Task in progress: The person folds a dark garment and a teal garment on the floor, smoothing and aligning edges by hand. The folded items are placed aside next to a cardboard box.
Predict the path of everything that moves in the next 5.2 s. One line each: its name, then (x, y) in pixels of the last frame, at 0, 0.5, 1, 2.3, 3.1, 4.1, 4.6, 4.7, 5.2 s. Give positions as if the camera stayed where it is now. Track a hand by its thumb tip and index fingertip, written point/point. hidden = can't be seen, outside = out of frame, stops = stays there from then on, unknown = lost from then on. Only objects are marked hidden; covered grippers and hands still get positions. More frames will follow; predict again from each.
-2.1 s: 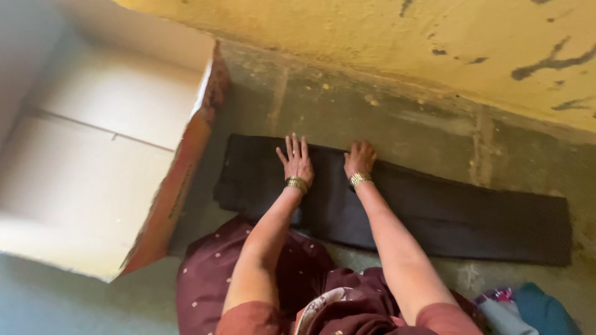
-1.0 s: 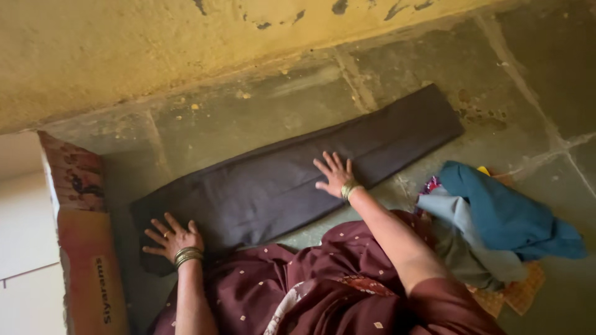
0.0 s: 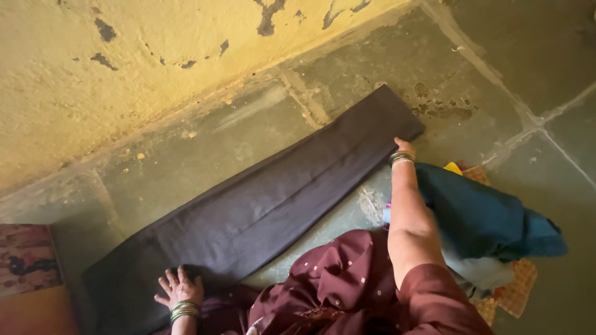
dark trousers: (261, 207) (255, 220) (202, 255) (200, 254) (197, 251) (197, 254) (198, 251) (196, 251) (201, 247)
left hand: (202, 275)/(180, 261) (204, 272)/(183, 259) (188, 272)/(213, 267) (160, 311)/(149, 297) (135, 306)/(119, 301) (130, 319)/(113, 314) (127, 324)/(118, 318) (126, 324)/(117, 319) (126, 319)/(114, 317)
right hand: (395, 133)/(396, 143) (381, 124)/(398, 114) (238, 290)/(216, 280) (251, 228)/(250, 210) (247, 239)/(244, 217) (250, 237)/(250, 221) (255, 240)/(259, 227) (262, 241)/(267, 229) (256, 246)/(259, 244)

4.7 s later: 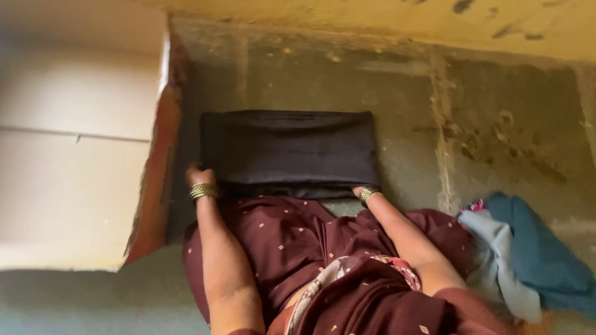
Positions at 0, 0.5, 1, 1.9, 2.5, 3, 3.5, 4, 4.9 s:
dark trousers: (289, 152) (290, 151) (292, 152) (292, 148) (298, 148) (297, 147) (307, 150) (321, 145) (324, 146)
left hand: (206, 169)/(200, 162) (208, 165)/(200, 158) (213, 169)/(202, 163) (242, 149)/(225, 130) (226, 158)/(210, 166) (227, 163)/(214, 170) (243, 155)/(223, 145) (304, 179)/(304, 159) (312, 172)/(296, 160)
right hand: (342, 178)/(349, 173) (346, 178)/(345, 178) (315, 142)/(315, 121) (294, 149)/(294, 125) (283, 163)/(282, 140) (279, 147)/(283, 120) (267, 163)/(262, 142) (323, 122)/(307, 122) (322, 129)/(314, 132)

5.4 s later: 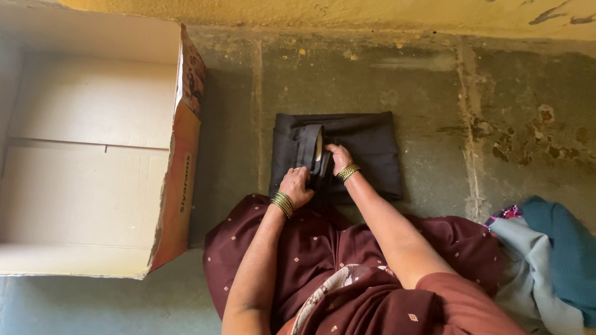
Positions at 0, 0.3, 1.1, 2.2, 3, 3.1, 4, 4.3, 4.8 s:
dark trousers: (337, 156) (336, 157) (334, 154) (330, 153) (322, 157) (321, 156) (334, 156) stops
left hand: (310, 189)/(306, 177) (317, 191)/(312, 172) (343, 199)/(348, 184) (303, 161)/(260, 140) (255, 149)/(244, 140) (256, 151)/(247, 140) (298, 141)/(280, 132) (299, 140)/(282, 131) (329, 135)/(292, 125)
right hand: (325, 142)/(321, 142) (324, 149)/(321, 130) (295, 134)/(293, 109) (277, 137)/(288, 105) (282, 168)/(286, 138) (277, 170)/(284, 134) (288, 148)/(282, 142) (316, 152)/(310, 145) (329, 129)/(301, 132)

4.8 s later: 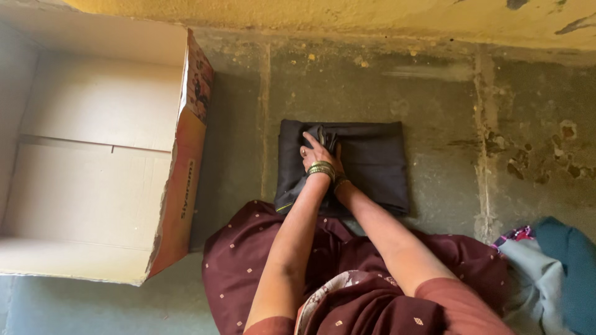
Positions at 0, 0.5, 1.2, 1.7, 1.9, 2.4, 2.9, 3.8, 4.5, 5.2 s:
left hand: (338, 145)/(300, 134) (326, 161)/(307, 140) (321, 181)/(306, 159) (327, 190)/(306, 170) (329, 201)/(312, 171) (333, 199)/(322, 172) (334, 207)/(330, 182) (294, 207)/(280, 189) (293, 206)/(297, 194) (321, 198)/(320, 174)
right hand: (338, 138)/(309, 141) (324, 210)/(321, 184) (324, 205)/(322, 180) (335, 164)/(332, 158) (332, 159)/(333, 150) (332, 155)/(335, 141) (328, 155)/(342, 138) (304, 174)/(314, 148) (293, 189)/(300, 163) (394, 187)/(433, 165)

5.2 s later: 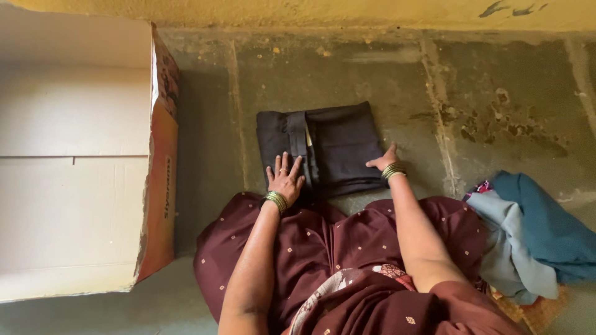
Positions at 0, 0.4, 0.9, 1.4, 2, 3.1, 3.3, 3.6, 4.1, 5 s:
dark trousers: (322, 151) (324, 149) (289, 149) (291, 153) (291, 152) (292, 151) (293, 154) (293, 150) (299, 149) (293, 139)
left hand: (302, 179)/(298, 156) (303, 177)/(299, 158) (294, 179)/(293, 165) (276, 167)/(271, 167) (270, 173)/(267, 170) (278, 183)/(274, 180) (277, 179)/(271, 178) (281, 178)/(264, 169) (291, 180)/(291, 164) (296, 173)/(291, 147)
right hand: (366, 163)/(397, 140) (368, 148)/(362, 136) (268, 178)/(267, 149) (269, 210)/(265, 182) (261, 146)/(256, 124) (286, 188)/(279, 167) (285, 186)/(279, 165) (276, 165)/(284, 145) (283, 151)/(292, 125) (314, 136)/(322, 129)

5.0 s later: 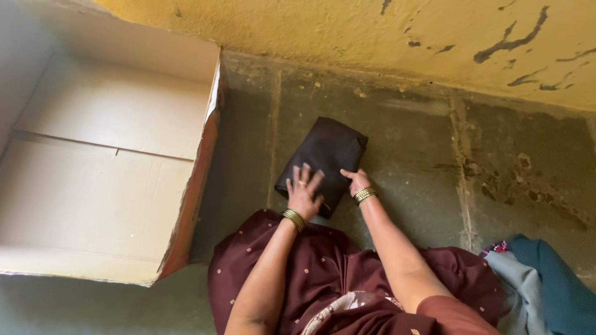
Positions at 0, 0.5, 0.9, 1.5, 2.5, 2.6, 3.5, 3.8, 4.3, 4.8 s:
dark trousers: (322, 166) (326, 168) (323, 166) (329, 166) (330, 166) (328, 165) (309, 107) (294, 88) (295, 85) (286, 90)
left hand: (320, 198)/(321, 172) (328, 230)/(337, 200) (327, 230)/(337, 200) (324, 217)/(331, 185) (332, 231)/(341, 211) (332, 230)/(341, 210) (272, 169)/(270, 167) (282, 173)/(279, 171) (286, 176)/(284, 174) (289, 176)/(287, 175)
right hand: (341, 166)/(349, 161) (338, 152)/(354, 133) (327, 155)/(338, 137) (340, 198)/(345, 203) (346, 178)/(343, 176) (344, 179)/(342, 177) (324, 119)/(321, 115) (304, 100)/(309, 96) (307, 96)/(311, 87) (305, 98)/(317, 85)

